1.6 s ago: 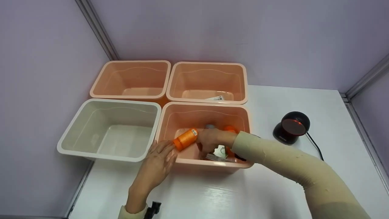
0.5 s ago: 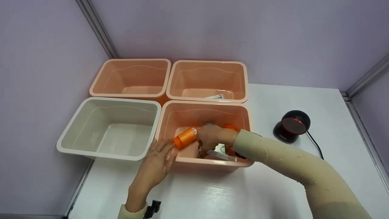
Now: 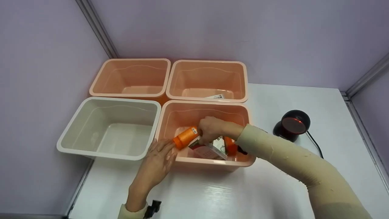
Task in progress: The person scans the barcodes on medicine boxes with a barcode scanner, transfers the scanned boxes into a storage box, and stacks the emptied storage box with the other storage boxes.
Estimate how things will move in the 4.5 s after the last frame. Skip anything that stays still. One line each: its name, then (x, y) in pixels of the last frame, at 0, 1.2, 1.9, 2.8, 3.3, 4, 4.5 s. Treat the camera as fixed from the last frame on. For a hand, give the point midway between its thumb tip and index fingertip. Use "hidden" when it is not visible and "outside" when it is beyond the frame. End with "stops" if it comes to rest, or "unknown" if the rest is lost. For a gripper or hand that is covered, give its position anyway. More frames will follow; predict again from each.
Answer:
white medicine box with red and green bands: (208, 150) (205, 134) (208, 127) (219, 121) (229, 117) (249, 110) (266, 110)
right hand: (203, 140) (207, 122) (213, 113) (228, 109) (240, 105) (265, 101) (284, 104)

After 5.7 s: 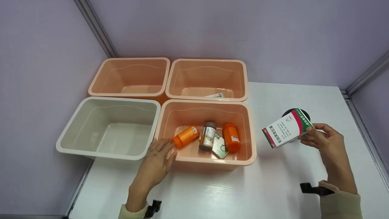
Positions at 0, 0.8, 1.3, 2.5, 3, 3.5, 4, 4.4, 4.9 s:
white medicine box with red and green bands: (287, 128) (299, 130) (302, 131) (299, 132) (291, 136) (288, 137) (289, 136) (300, 132) (307, 128)
right hand: (307, 127) (316, 132) (318, 133) (316, 134) (306, 137) (302, 136) (302, 136) (316, 134) (323, 131)

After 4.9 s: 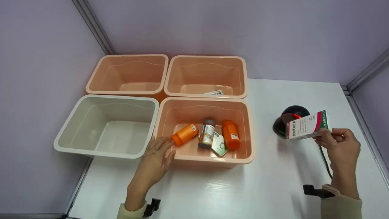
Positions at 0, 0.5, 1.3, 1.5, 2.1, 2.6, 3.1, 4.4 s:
white medicine box with red and green bands: (307, 125) (298, 120) (285, 110) (283, 106) (281, 95) (274, 84) (265, 79) (240, 73)
right hand: (323, 129) (314, 122) (302, 107) (300, 104) (299, 93) (291, 81) (280, 74) (251, 65)

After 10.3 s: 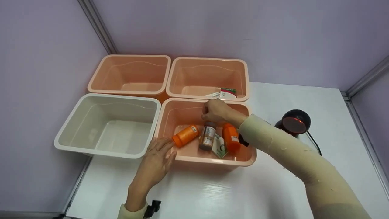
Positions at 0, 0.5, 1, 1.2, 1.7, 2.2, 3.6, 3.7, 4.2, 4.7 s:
brown bottle with gray cap and white label: (207, 137) (207, 137) (201, 144) (196, 146) stops
right hand: (204, 116) (209, 123) (206, 130) (206, 131) (212, 127) (209, 130) (214, 133) stops

